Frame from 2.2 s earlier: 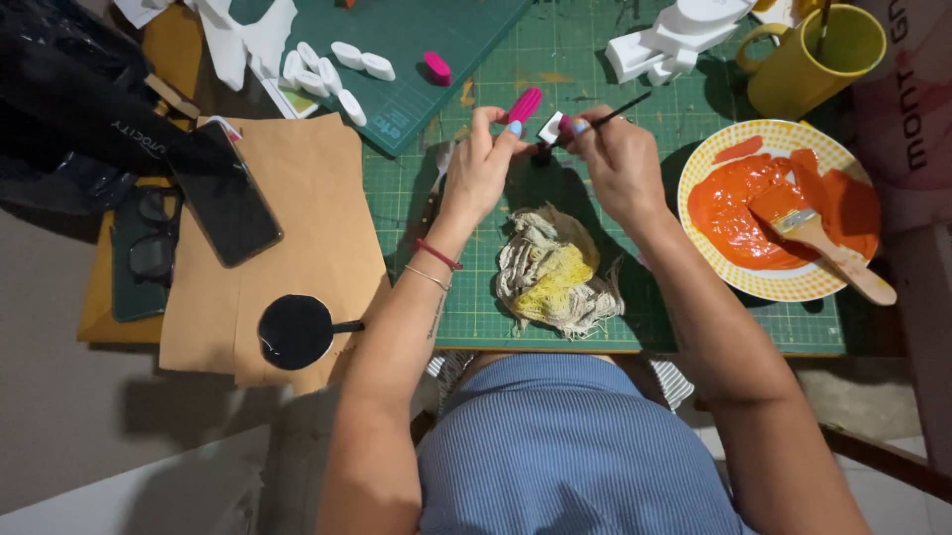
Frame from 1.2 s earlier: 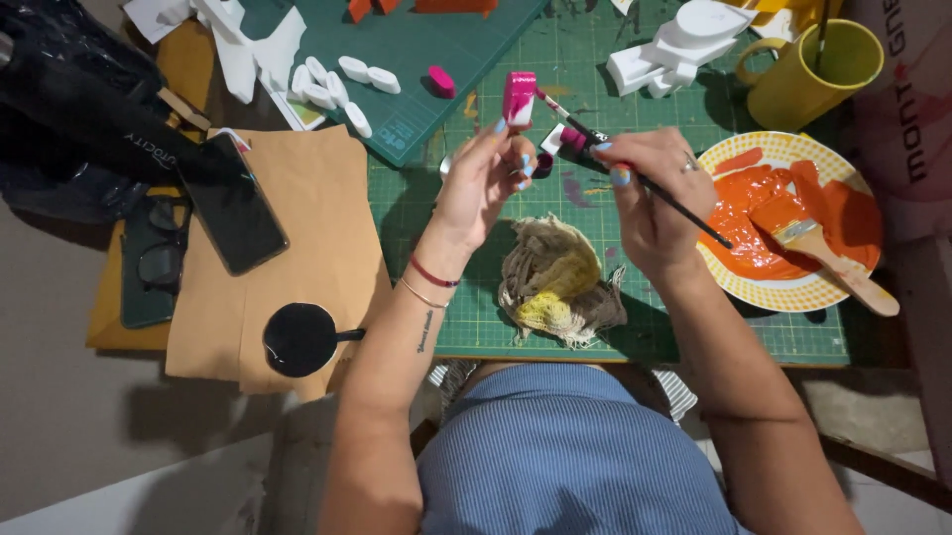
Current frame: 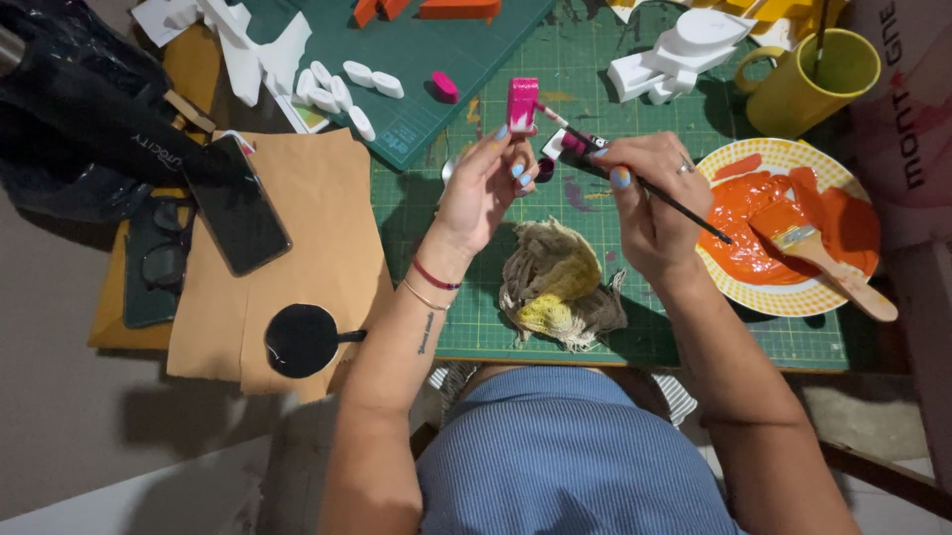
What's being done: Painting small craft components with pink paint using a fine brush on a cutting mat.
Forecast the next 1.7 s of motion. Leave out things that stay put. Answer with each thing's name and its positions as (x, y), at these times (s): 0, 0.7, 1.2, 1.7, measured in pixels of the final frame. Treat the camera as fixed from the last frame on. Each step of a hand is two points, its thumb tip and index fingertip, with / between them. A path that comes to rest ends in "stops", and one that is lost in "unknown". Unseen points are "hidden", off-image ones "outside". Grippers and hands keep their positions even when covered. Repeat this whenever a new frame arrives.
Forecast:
right hand: (621, 170)/(599, 160) (607, 179)/(586, 172) (610, 177)/(589, 169) (604, 182)/(582, 173)

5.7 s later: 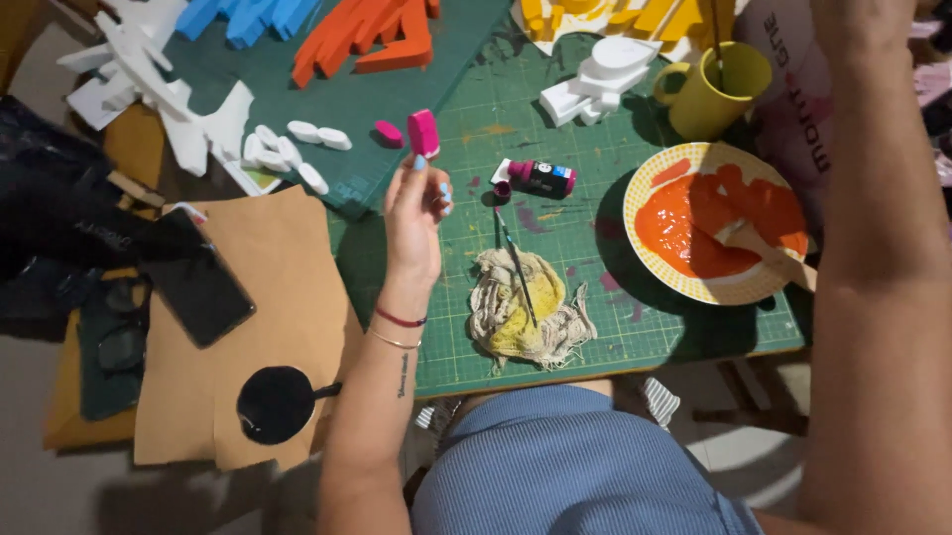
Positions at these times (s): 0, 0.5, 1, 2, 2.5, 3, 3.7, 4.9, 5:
small pink-painted oval craft piece: (424, 134) (423, 131) (427, 137) (441, 135) (480, 157) (478, 153) (458, 136) stops
fine black paintbrush: (516, 267) (516, 267) (516, 267) (517, 239) (537, 168) (537, 165) (580, 183) (570, 182) (568, 190)
left hand: (421, 160)/(432, 155) (420, 159)/(431, 150) (424, 161)/(435, 160) (438, 164)/(446, 150) (470, 177)/(467, 170) (475, 179)/(469, 165) (451, 157)/(464, 157) (458, 161)/(480, 161) (456, 160)/(480, 159)

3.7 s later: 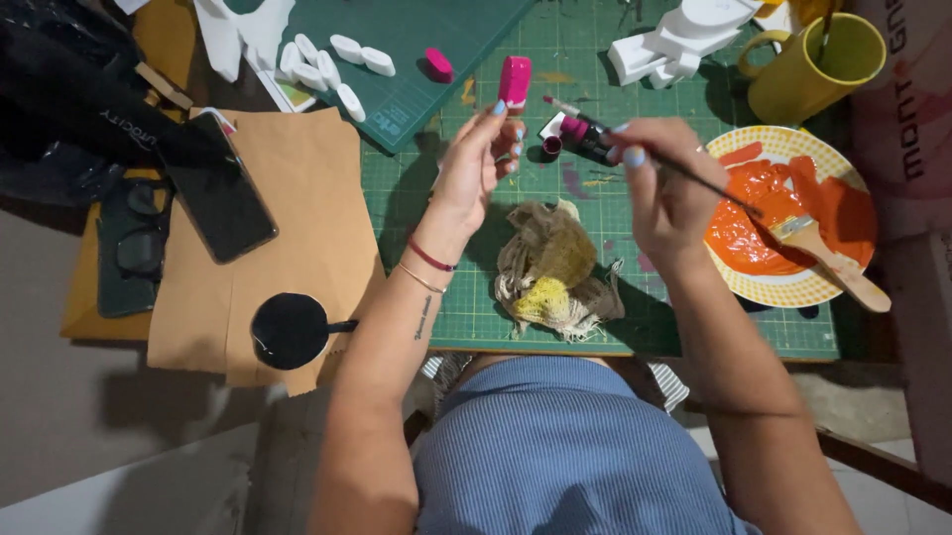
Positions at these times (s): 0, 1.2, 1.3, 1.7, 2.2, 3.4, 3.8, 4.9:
fine black paintbrush: (652, 156) (643, 154) (638, 163) (622, 170) (627, 171) (627, 176) (631, 174) (621, 186)
left hand: (503, 106)/(517, 108) (512, 111)/(534, 115) (510, 110)/(535, 112) stops
right hand: (629, 147)/(615, 133) (621, 145)/(605, 134) (615, 151)/(598, 142) (601, 160)/(583, 150) (605, 157)/(588, 151) (602, 160)/(584, 153) (607, 159)/(590, 152) (598, 174)/(579, 163)

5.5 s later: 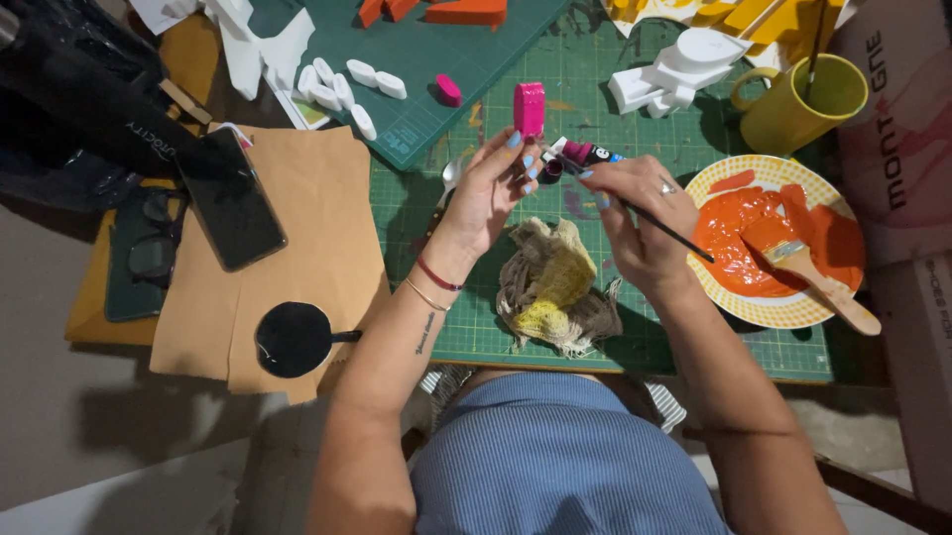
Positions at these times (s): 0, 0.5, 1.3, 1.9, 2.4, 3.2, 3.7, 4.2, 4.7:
small pink-painted oval craft piece: (530, 108) (524, 120) (541, 132) (530, 120) (520, 109) (533, 115) stops
fine black paintbrush: (626, 202) (599, 153) (605, 144) (611, 145) (659, 170) (651, 177) (626, 192) (630, 188) (614, 204)
left hand: (519, 134)/(535, 134) (523, 147)/(520, 138) (534, 159)/(528, 149) (527, 146)/(526, 136) (508, 131)/(528, 139) (514, 136)/(538, 145) stops
right hand: (603, 189)/(586, 180) (580, 152)/(580, 150) (585, 148)/(581, 151) (593, 143)/(585, 149) (643, 156)/(621, 154) (625, 162)/(600, 161) (605, 178)/(586, 169) (615, 177)/(594, 169) (591, 187)/(577, 179)

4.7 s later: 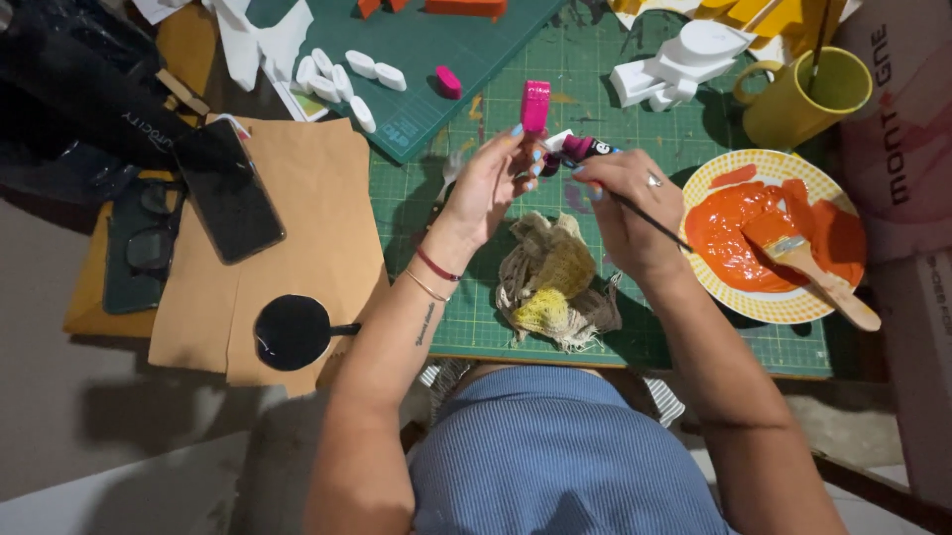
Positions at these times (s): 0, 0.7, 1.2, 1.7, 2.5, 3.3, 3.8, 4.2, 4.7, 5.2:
small pink-painted oval craft piece: (535, 106) (531, 105) (531, 104) (529, 103) (522, 108) stops
fine black paintbrush: (616, 198) (619, 197) (610, 201) (615, 201) (625, 194) (610, 203) (615, 195) (626, 192) (619, 195) (636, 191)
right hand: (593, 180)/(579, 172) (596, 179)/(582, 173) (590, 182)/(576, 175) (596, 185)/(580, 175) (608, 182)/(589, 171) (587, 193)/(572, 180) (596, 184)/(579, 174) (611, 180)/(591, 169) (603, 183)/(585, 172) (621, 181)/(599, 169)

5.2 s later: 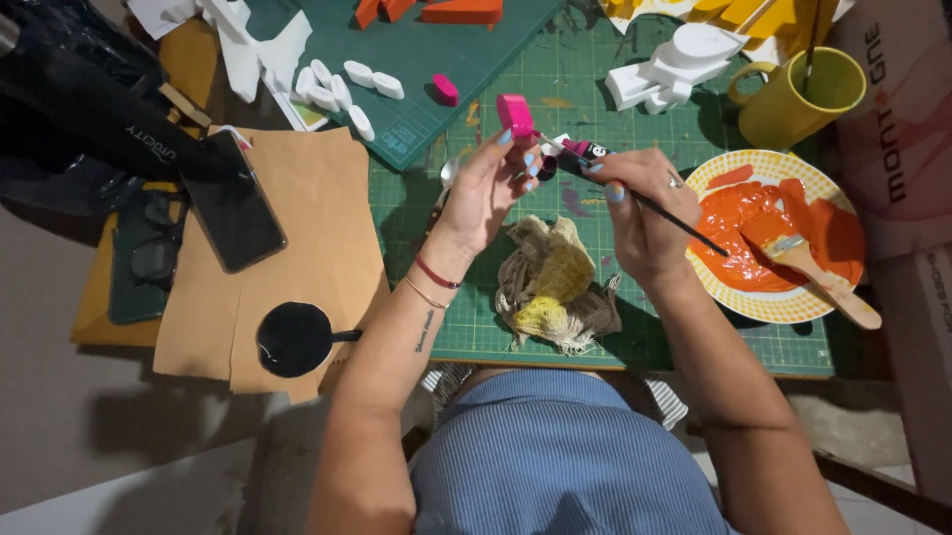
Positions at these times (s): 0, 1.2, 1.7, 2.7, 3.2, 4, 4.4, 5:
small pink-painted oval craft piece: (515, 116) (532, 123) (537, 130) (531, 130) (533, 132) (530, 121) stops
fine black paintbrush: (629, 193) (672, 166) (635, 181) (565, 156) (571, 200) (629, 181) (616, 187) (618, 182)
left hand: (509, 132)/(530, 139) (535, 147)/(536, 149) (540, 163)/(516, 150) (528, 158)/(505, 147) (529, 160)/(505, 152) (527, 156)/(516, 147) (528, 155)/(514, 153) (528, 154)/(514, 155)
right hand: (614, 184)/(593, 172) (660, 153)/(633, 151) (611, 169)/(593, 163) (588, 185)/(574, 176) (564, 188)/(545, 177) (615, 175)/(596, 159) (598, 177)/(578, 160) (600, 174)/(581, 159)

